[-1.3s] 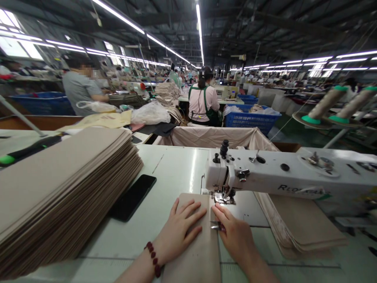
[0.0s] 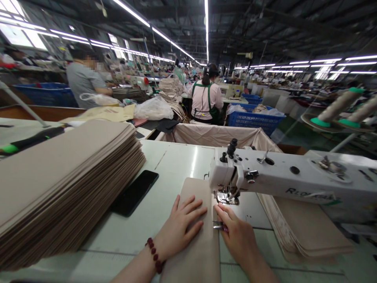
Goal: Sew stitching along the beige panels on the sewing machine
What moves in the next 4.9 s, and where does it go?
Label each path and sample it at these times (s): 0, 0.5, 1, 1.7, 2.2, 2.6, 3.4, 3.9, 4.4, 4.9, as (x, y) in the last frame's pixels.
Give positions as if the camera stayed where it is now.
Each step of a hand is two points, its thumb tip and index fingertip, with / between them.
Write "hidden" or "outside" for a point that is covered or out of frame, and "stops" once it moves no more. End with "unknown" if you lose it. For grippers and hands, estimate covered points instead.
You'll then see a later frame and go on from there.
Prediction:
beige fabric panel: (194, 228) (194, 221) (197, 207) (197, 187) (197, 174) (198, 170) (198, 169) (180, 182) (165, 237) (184, 256)
red-handled thread snips: (223, 227) (223, 228) (222, 227) (223, 228) (223, 229) (223, 228) (223, 227) (223, 228) (233, 236) outside
left hand: (200, 223)/(209, 208) (200, 222)/(208, 210) (200, 223)/(208, 211) (202, 229)/(213, 216) (207, 220)/(212, 203) (208, 212)/(211, 195) (208, 212)/(212, 194) (201, 200)/(198, 186) (177, 245)/(183, 222) (190, 280)/(210, 263)
right hand: (228, 225)/(215, 206) (229, 226)/(215, 206) (230, 227)/(215, 207) (230, 227)/(215, 207) (230, 227)/(216, 207) (230, 227)/(216, 208) (229, 226)/(216, 208) (228, 227)/(216, 209) (236, 239)/(222, 222) outside/(264, 279)

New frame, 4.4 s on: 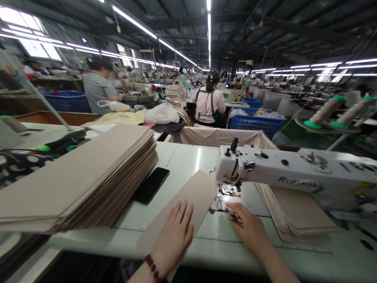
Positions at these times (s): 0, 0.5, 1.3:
beige fabric panel: (180, 219) (196, 231) (195, 233)
red-handled thread snips: (236, 218) (277, 264) (250, 267)
left hand: (190, 226)/(194, 207) (202, 248)/(217, 236) (244, 259)/(248, 266)
right hand: (238, 220)/(226, 207) (266, 257)/(262, 251) (253, 274)/(248, 275)

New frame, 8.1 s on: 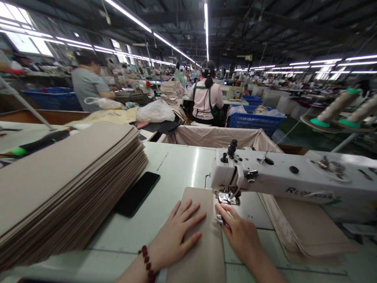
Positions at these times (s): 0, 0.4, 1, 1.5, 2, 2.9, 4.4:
beige fabric panel: (198, 237) (197, 230) (198, 217) (198, 201) (198, 187) (199, 171) (199, 175)
left hand: (199, 233)/(207, 213) (198, 235)/(207, 216) (199, 235)/(208, 218) (200, 236)/(208, 220) (205, 237)/(212, 213) (210, 214)/(213, 194) (207, 206)/(209, 192)

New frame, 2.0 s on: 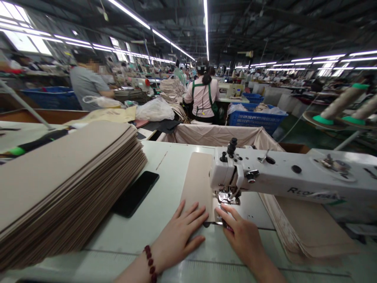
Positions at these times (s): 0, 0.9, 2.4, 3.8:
beige fabric panel: (198, 186) (199, 170) (198, 174) (170, 253)
left hand: (204, 238)/(211, 213) (210, 214)/(212, 194) (207, 206)/(208, 192) outside

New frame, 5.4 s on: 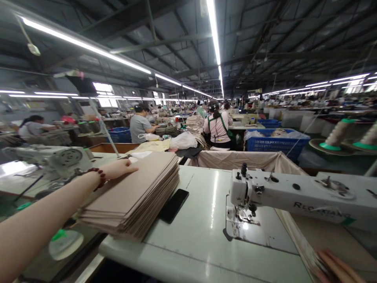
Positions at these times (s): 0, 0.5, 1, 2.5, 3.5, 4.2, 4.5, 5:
beige fabric panel: hidden (336, 254) (228, 257) (224, 253) (223, 248) (221, 234) (221, 228) (221, 213)
red-handled thread snips: hidden outside hidden (245, 238) stops
left hand: (139, 155)/(127, 170) (189, 225)/(194, 204) (229, 273)/(239, 251) (227, 237)/(233, 223) (226, 235)/(232, 225) (225, 235)/(233, 225) (226, 235)/(233, 226) (224, 236)/(233, 230)

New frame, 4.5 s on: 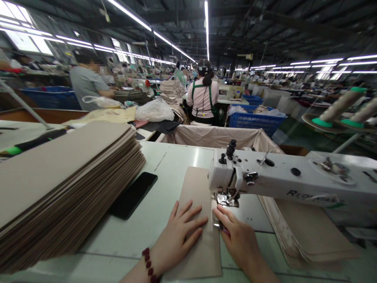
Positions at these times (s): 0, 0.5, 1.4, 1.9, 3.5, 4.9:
beige fabric panel: (195, 216) (196, 199) (196, 177) (197, 171) (169, 274) outside
red-handled thread snips: (223, 228) (223, 228) (223, 229) (224, 229) outside hidden
left hand: (199, 230)/(210, 217) (197, 230)/(209, 222) (205, 220)/(212, 205) (205, 212)/(211, 198) outside/(225, 274) outside
right hand: (229, 228)/(214, 209) (229, 229)/(214, 210) (231, 230)/(215, 211) (229, 229)/(215, 211) outside unknown

